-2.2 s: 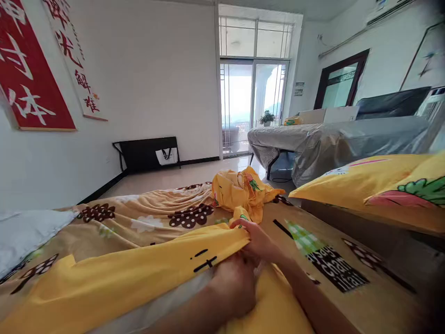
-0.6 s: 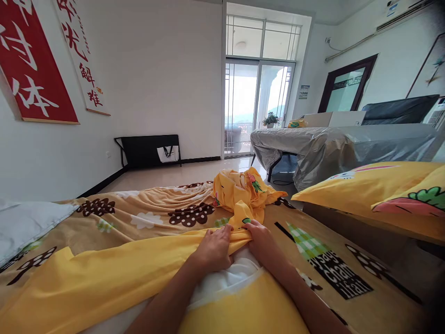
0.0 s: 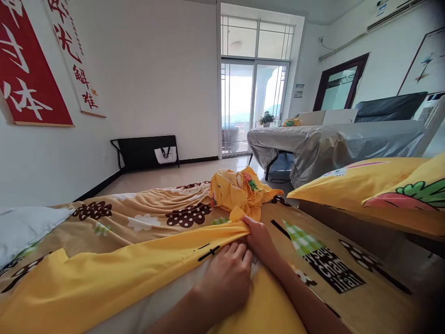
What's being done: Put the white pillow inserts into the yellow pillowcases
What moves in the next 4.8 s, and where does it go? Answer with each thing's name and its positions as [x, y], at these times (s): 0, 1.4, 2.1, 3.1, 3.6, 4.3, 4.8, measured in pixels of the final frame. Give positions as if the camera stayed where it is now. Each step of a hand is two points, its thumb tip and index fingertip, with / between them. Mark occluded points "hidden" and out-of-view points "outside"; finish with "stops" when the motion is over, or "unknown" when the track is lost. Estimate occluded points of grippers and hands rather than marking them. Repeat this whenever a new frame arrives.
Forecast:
left hand: [249, 273]/[253, 262] [237, 265]/[240, 266] [239, 258]/[241, 264] [241, 243]/[236, 232] [241, 250]/[239, 238] [254, 268]/[272, 256] [243, 263]/[262, 254]

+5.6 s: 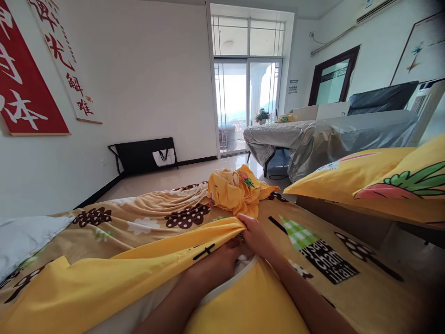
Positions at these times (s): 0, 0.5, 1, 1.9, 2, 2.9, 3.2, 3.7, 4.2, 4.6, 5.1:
white pillow insert: [159, 299] [157, 301] [158, 298] [145, 311] [147, 309] [157, 300] stops
left hand: [244, 261]/[258, 254] [243, 264]/[253, 254] [245, 263]/[253, 259] [245, 264]/[253, 246] [245, 266]/[253, 252] [243, 263]/[260, 249] [238, 259]/[254, 248] [238, 260]/[255, 249] [238, 260]/[250, 261] [240, 260]/[254, 254] [243, 261]/[258, 248]
right hand: [242, 232]/[236, 230] [248, 237]/[242, 237] [246, 235]/[237, 229] [241, 241]/[232, 226] [243, 239]/[233, 227] [245, 234]/[239, 235] [244, 235]/[236, 235] [243, 236]/[235, 232] [243, 235]/[234, 227] [243, 235]/[234, 226] [237, 235]/[233, 228]

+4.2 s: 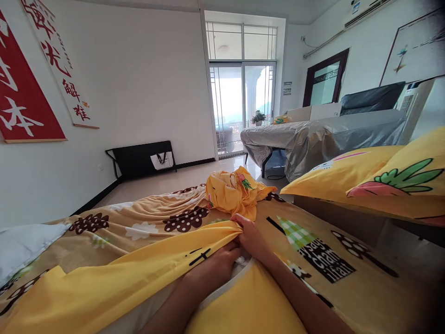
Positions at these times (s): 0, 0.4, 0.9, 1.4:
left hand: [236, 262]/[247, 262] [237, 262]/[251, 255] [240, 263]/[255, 249] [236, 255]/[243, 252]
right hand: [240, 237]/[231, 229] [240, 237]/[231, 228] [234, 237]/[230, 230] [229, 234]/[229, 228]

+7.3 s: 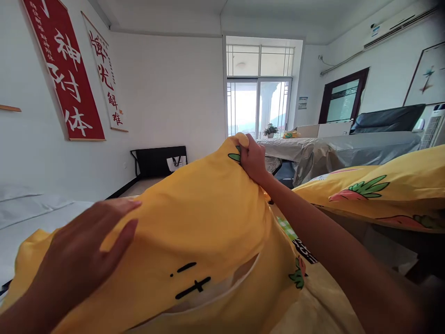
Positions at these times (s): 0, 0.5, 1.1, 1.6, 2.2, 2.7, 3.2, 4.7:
yellow pillowcase with carrot print: [177, 246] [178, 241] [156, 221] [182, 236] [194, 229] [196, 232] [193, 231] [184, 253]
white pillow insert: [212, 293] [241, 306] [186, 259] hidden hidden [190, 288] [187, 283] hidden
right hand: [242, 143]/[240, 147] [256, 138]/[254, 144] [245, 145]/[246, 152] [241, 137]/[240, 145] [249, 197]/[237, 188] [248, 199]/[257, 207] [261, 207]/[259, 210] [250, 204]/[248, 209]

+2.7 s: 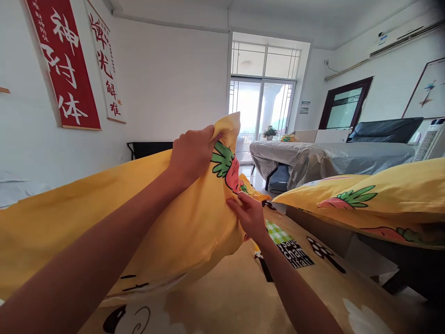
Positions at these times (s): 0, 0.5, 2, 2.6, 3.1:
yellow pillowcase with carrot print: [167, 232] [164, 231] [150, 254] [151, 243] [149, 232]
white pillow insert: [149, 291] [148, 285] hidden [172, 290] hidden
left hand: [220, 133]/[209, 147] [219, 142]/[207, 154] [244, 155]/[220, 174] [161, 204]/[150, 211] [145, 168]/[124, 183]
right hand: [228, 200]/[237, 210] [240, 210]/[240, 213] [230, 205]/[229, 210] [235, 199]/[231, 198] [240, 204]/[235, 202]

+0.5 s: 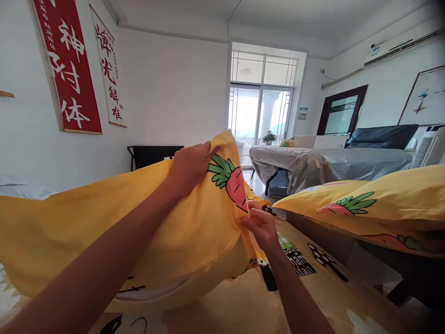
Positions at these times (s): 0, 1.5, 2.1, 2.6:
yellow pillowcase with carrot print: [163, 237] [149, 261] [150, 250] [148, 238]
white pillow insert: [146, 294] hidden [170, 299] hidden
left hand: [219, 147]/[207, 159] [244, 162]/[220, 180] [160, 209]/[149, 216] [145, 173]/[124, 187]
right hand: [240, 216]/[239, 218] [230, 211]/[229, 216] [235, 205]/[230, 203] [239, 210]/[234, 207]

